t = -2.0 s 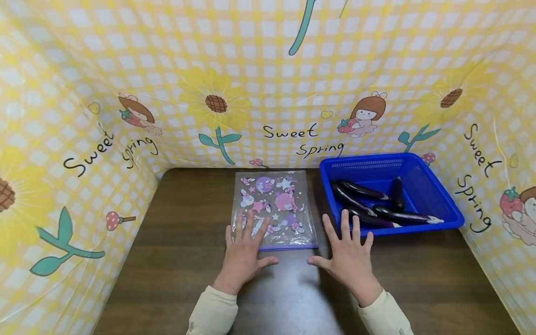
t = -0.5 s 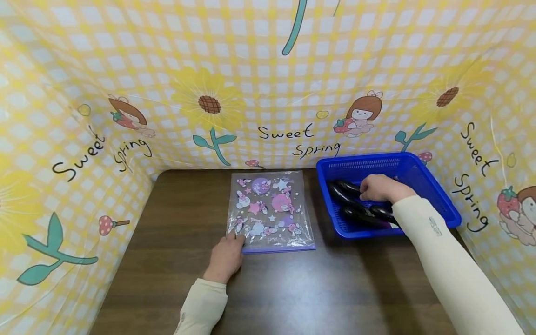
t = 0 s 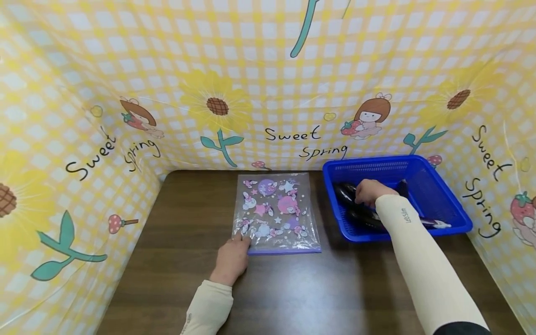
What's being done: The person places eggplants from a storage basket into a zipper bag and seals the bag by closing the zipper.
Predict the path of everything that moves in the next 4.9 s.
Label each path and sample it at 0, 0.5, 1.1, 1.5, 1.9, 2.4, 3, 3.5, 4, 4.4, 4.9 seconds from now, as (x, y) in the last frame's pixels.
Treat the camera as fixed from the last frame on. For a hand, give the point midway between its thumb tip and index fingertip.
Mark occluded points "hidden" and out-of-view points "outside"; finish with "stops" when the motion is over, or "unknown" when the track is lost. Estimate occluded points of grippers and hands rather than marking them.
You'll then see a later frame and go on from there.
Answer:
dark purple eggplant: (353, 202) (352, 200) (357, 194) (361, 191) (355, 197) (330, 230) (291, 272) (290, 266) (301, 258) (305, 254) (306, 256)
right hand: (347, 202) (344, 207) (346, 197) (348, 193) (342, 200) (319, 231) (283, 275) (284, 266) (294, 258) (299, 256) (303, 264)

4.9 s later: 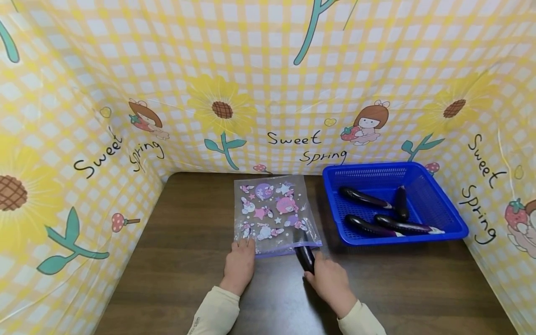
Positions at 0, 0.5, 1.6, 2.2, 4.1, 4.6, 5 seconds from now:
dark purple eggplant: (306, 257) (306, 257) (303, 237) (302, 229) (300, 217) stops
right hand: (302, 266) (303, 267) (300, 262) (301, 254) (322, 214) unknown

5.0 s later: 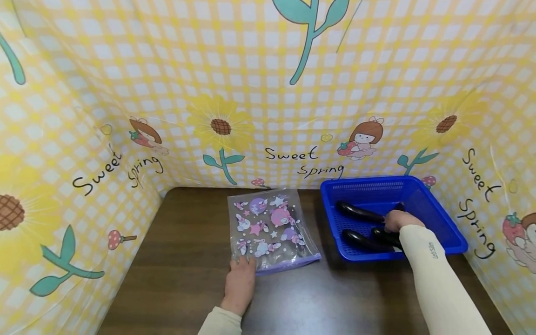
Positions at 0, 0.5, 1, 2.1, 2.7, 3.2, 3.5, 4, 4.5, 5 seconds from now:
dark purple eggplant: (394, 214) (391, 212) (374, 206) (353, 224) (316, 247) (301, 284) (298, 286) (296, 271) (298, 272) (294, 264)

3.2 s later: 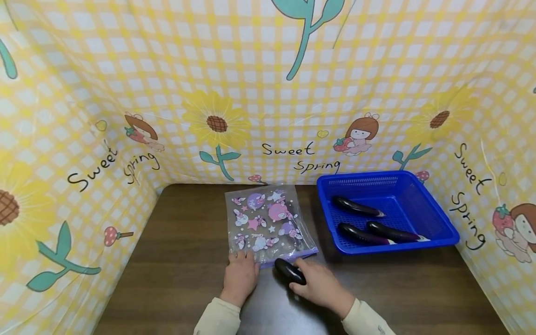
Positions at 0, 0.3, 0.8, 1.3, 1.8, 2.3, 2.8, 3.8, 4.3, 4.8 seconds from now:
dark purple eggplant: (298, 277) (296, 280) (293, 265) (295, 266) (292, 259) (288, 248) (287, 246) (286, 236) stops
right hand: (283, 274) (282, 274) (281, 262) (291, 272) (293, 270) (286, 262) (292, 268) (287, 256) (302, 222) (342, 209)

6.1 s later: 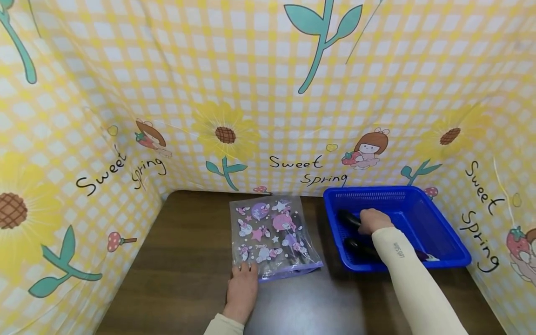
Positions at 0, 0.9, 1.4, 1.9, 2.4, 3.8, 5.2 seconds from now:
dark purple eggplant: (361, 224) (356, 223) (344, 248) (334, 262) (298, 308) (292, 274) (282, 249)
right hand: (353, 229) (342, 220) (332, 244) (326, 263) (290, 307) (292, 285) (283, 267)

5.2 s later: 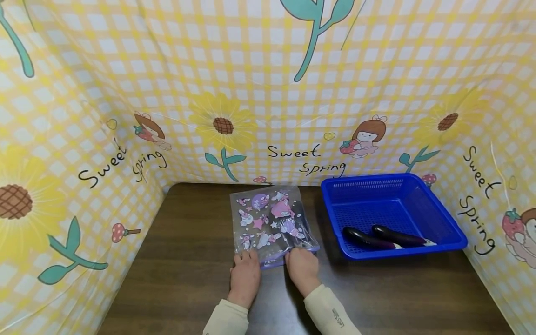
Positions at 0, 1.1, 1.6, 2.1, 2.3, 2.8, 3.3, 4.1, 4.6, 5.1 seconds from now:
dark purple eggplant: (368, 241) (368, 241) (367, 240) (362, 232) (363, 223) (360, 211) (323, 260) (285, 279) (280, 266) (282, 270)

